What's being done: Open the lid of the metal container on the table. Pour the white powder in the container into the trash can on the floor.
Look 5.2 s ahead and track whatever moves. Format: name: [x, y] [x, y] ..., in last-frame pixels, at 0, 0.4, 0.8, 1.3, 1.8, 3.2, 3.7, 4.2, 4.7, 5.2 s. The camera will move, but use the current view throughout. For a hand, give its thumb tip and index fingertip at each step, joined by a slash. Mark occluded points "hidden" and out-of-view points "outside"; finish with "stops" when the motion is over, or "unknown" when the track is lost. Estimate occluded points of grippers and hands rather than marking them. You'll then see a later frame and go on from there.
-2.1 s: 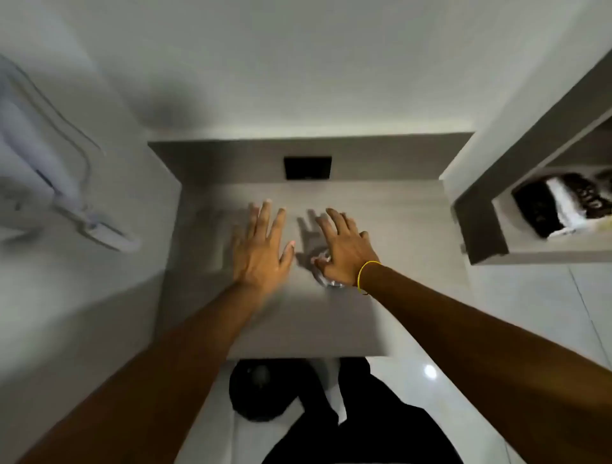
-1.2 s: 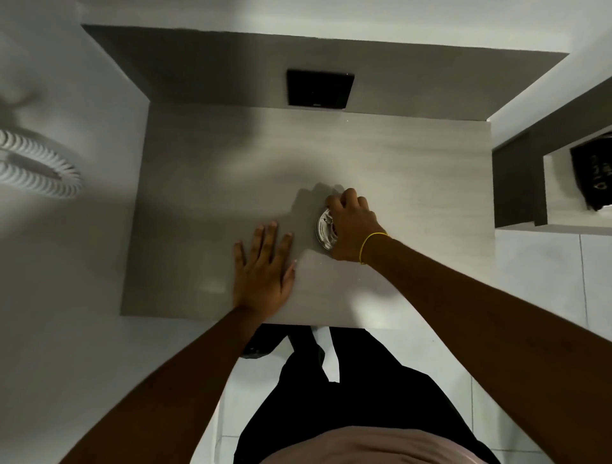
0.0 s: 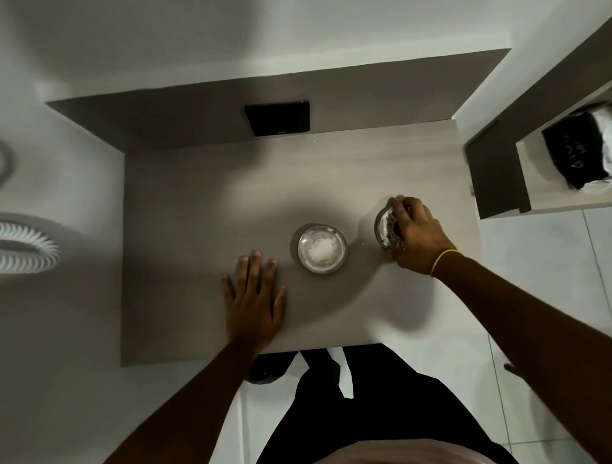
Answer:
round metal container: [321, 249] [321, 249] [322, 250] [317, 251] [259, 358] hidden hidden [245, 363] [247, 351] [245, 361]
left hand: [279, 290]/[268, 261] [279, 290]/[267, 261] [279, 290]/[267, 260] [281, 289]/[269, 260] [226, 396]/[209, 372] [250, 440]/[232, 428] [253, 432]/[236, 418] [260, 430]/[241, 417] stops
right hand: [388, 257]/[395, 202] [382, 248]/[393, 202] [336, 243]/[332, 226] [336, 241]/[326, 234] [280, 367]/[267, 348] [253, 365]/[230, 368] [256, 357]/[231, 363] [257, 354]/[240, 372] [265, 347]/[251, 350] [256, 356]/[247, 362]

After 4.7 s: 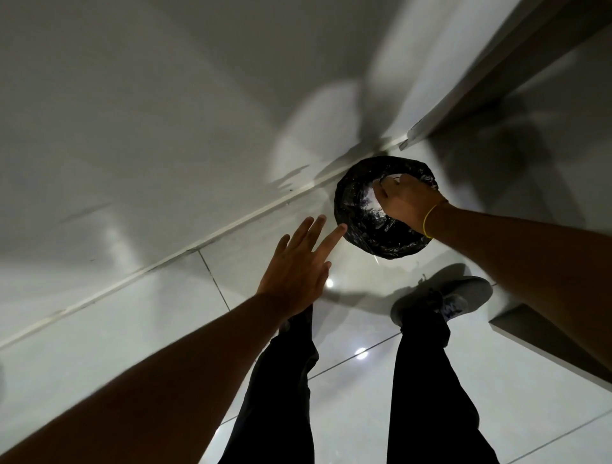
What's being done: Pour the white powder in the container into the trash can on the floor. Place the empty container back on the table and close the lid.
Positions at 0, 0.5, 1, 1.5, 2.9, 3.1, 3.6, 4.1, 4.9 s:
round metal container: [393, 186] [386, 189] [405, 202] [426, 217] outside outside outside outside hidden
left hand: [328, 261]/[338, 220] [327, 262]/[340, 220] [331, 262]/[345, 222] [348, 255]/[369, 207] outside outside outside outside outside
right hand: [419, 211]/[396, 191] [413, 202]/[379, 192] [411, 201]/[388, 178] [431, 233]/[440, 211] outside outside outside unknown

